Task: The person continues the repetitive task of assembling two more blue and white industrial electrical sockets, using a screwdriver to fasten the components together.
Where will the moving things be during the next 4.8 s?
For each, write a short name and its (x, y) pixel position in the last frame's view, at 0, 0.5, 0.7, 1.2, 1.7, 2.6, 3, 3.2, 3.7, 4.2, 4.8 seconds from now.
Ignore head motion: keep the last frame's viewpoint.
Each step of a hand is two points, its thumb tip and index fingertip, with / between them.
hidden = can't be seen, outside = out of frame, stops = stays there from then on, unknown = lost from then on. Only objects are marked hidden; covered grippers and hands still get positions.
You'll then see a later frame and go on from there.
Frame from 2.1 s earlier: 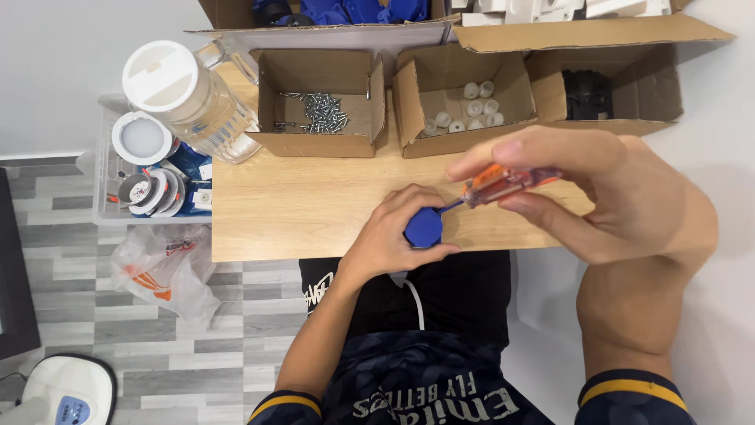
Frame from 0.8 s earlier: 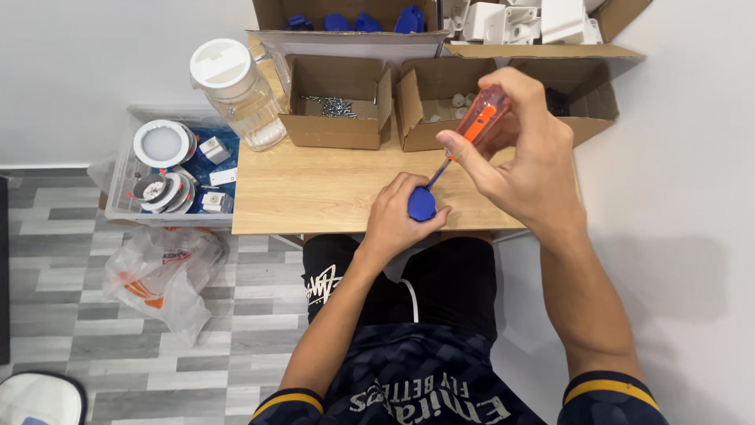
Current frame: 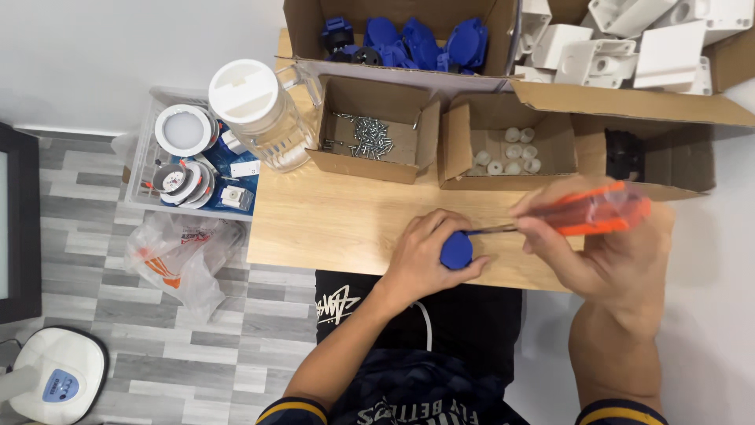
orange-handled screwdriver: (554, 218) (550, 230) (548, 216) (538, 165) (449, 120) (583, 253) (534, 274) (525, 279) (517, 298) (492, 299) (495, 312)
small silver screw: hidden hidden hidden hidden (407, 126) (434, 216) (415, 236) (411, 241) (403, 253) (382, 240) (389, 261)
left hand: (490, 260)/(469, 230) (490, 258)/(470, 227) (491, 260)/(471, 226) (491, 265)/(463, 213) (486, 266)/(458, 215) (424, 238)/(409, 202) (429, 239)/(431, 224) (423, 246)/(425, 230) (413, 257)/(413, 246) (380, 244)/(388, 234) (383, 257)/(391, 254)
right hand: (519, 218)/(530, 227) (512, 245)/(500, 229) (528, 226)/(518, 209) (507, 191)/(500, 141) (424, 129)/(435, 113) (627, 269)/(608, 243) (572, 291)/(556, 265) (547, 298)/(559, 274) (554, 319)/(550, 299) (504, 324)/(523, 321) (516, 339)/(530, 313)

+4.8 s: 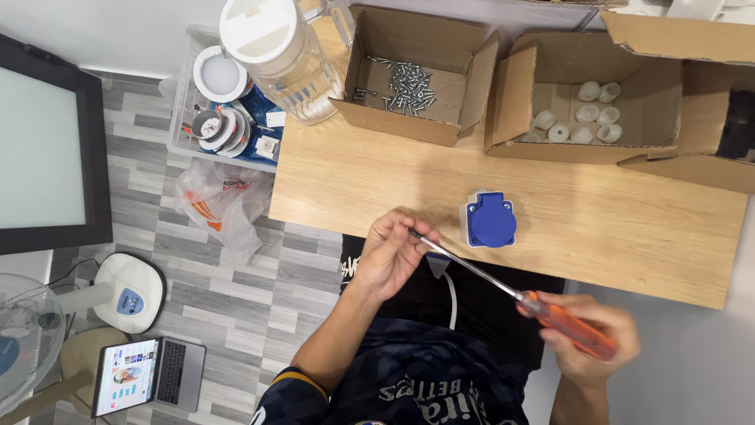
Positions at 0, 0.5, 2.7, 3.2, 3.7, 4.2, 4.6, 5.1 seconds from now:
orange-handled screwdriver: (525, 301) (533, 328) (650, 227) (643, 188) (632, 188) (651, 209) (625, 207) (642, 215)
small silver screw: (410, 231) hidden (531, 221) (539, 231) (545, 241) (545, 238) (543, 242) (539, 238)
left hand: (404, 226)/(413, 224) (393, 318)/(398, 299) (524, 267)/(517, 200) (522, 271)/(518, 216) stops
right hand: (545, 335)/(567, 308) (581, 356)/(585, 321) (613, 243)/outside (570, 190)/(699, 76) (582, 202)/(647, 107) (601, 214)/(639, 140) (560, 201)/(629, 127) (579, 217)/(635, 141)

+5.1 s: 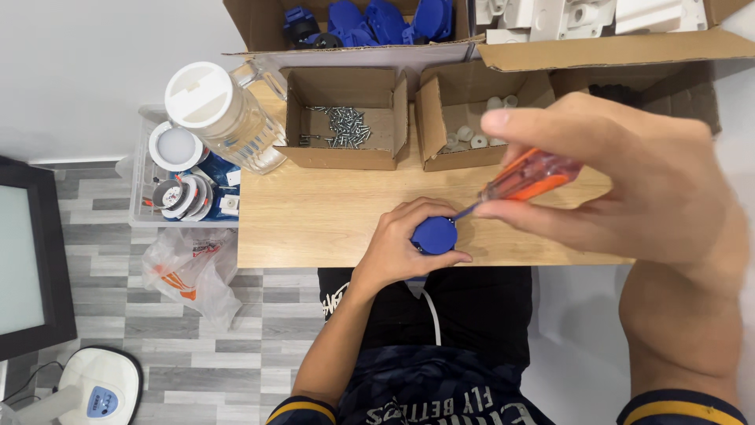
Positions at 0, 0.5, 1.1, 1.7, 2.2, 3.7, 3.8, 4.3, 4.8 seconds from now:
orange-handled screwdriver: (519, 183) (524, 201) (521, 198) (504, 184) (512, 195) (489, 198) (492, 194) (504, 200) (486, 198)
right hand: (482, 197)/(493, 129) (449, 226)/(517, 144) (543, 197)/(520, 168) (455, 209)/(491, 125) (478, 223)/(480, 150) (438, 174)/(467, 149) (436, 187)/(477, 144) (479, 218)/(479, 168) (422, 203)/(468, 153)

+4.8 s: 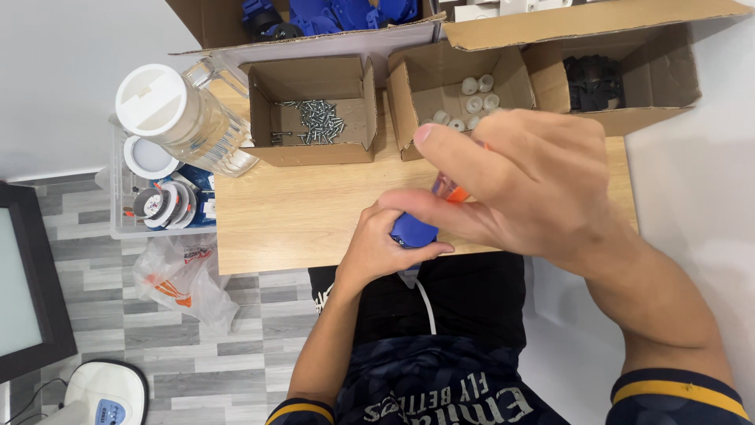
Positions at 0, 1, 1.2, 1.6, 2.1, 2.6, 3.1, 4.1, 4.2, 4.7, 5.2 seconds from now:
orange-handled screwdriver: (452, 187) (458, 188) (462, 181) (468, 180) (466, 194) (479, 215) (472, 208) (527, 174) (516, 177) (484, 168) (639, 222)
left hand: (450, 250)/(430, 204) (450, 250)/(434, 208) (452, 251)/(435, 209) (452, 252)/(436, 210) (450, 253)/(430, 213) (453, 252)/(436, 209) (452, 250)/(436, 211) (451, 225)/(419, 199) stops
right hand: (386, 196)/(427, 139) (407, 203)/(433, 142) (465, 202)/(423, 148) (431, 211)/(449, 137) (409, 182)/(451, 143) (519, 177)/(451, 208) (466, 218)/(447, 179) (507, 180)/(530, 149) (487, 191)/(506, 162) (466, 182)/(462, 185) (610, 216)/(598, 219)

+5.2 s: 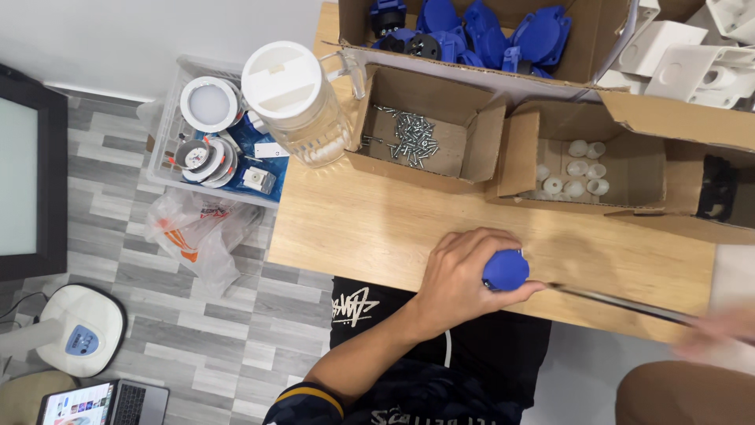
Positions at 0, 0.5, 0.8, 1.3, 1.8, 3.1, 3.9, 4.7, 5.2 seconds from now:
orange-handled screwdriver: (684, 319) (546, 157) (524, 153) (570, 169) (606, 275) (560, 385) (576, 390) outside (714, 406)
small silver screw: hidden hidden hidden (444, 99) (479, 213) (435, 324) hidden hidden (532, 328)
left hand: (543, 288)/(516, 250) (544, 286)/(518, 248) (543, 285)/(517, 248) (544, 293)/(519, 246) (466, 260)/(456, 220) (436, 331)/(437, 322) (474, 400)/(477, 388) (512, 402)/(524, 392) (503, 306)/(546, 265)
right hand: (657, 304)/(640, 301) (539, 178)/(560, 142) (511, 165)/(536, 136) (570, 189)/(595, 161) (657, 304)/(639, 280) (583, 415)/(587, 399) (567, 405)/(582, 358) outside outside

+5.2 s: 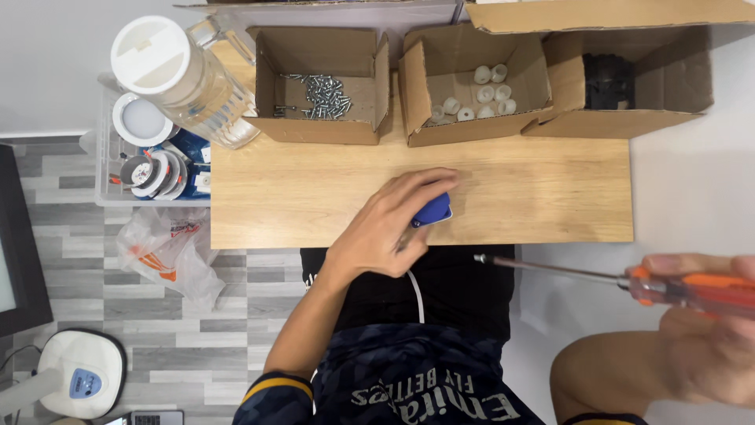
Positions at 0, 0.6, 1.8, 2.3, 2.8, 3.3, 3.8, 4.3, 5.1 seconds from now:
orange-handled screwdriver: (643, 286) (606, 215) (544, 181) (556, 189) (540, 184) (538, 170) (533, 184) (528, 176) (522, 180)
blue and white socket: (432, 210) (432, 223) (436, 229) stops
small silver screw: (479, 257) (460, 211) (463, 205) (481, 202) (473, 204) (468, 204) (469, 204) hidden hidden
left hand: (426, 233)/(455, 184) (453, 248)/(446, 193) (466, 263)/(462, 202) (468, 263)/(465, 202) (465, 264)/(461, 203) (464, 265)/(459, 203) (466, 264)/(462, 203) (462, 263)/(451, 208) (463, 263)/(455, 201)
right hand: (748, 312)/(731, 263) (597, 219)/(619, 182) (483, 171)/(565, 88) (553, 197)/(557, 133) (483, 174)/(523, 115) (495, 193)/(532, 116) (496, 195)/(529, 125) (444, 181)/(525, 115) (446, 161)/(514, 108)

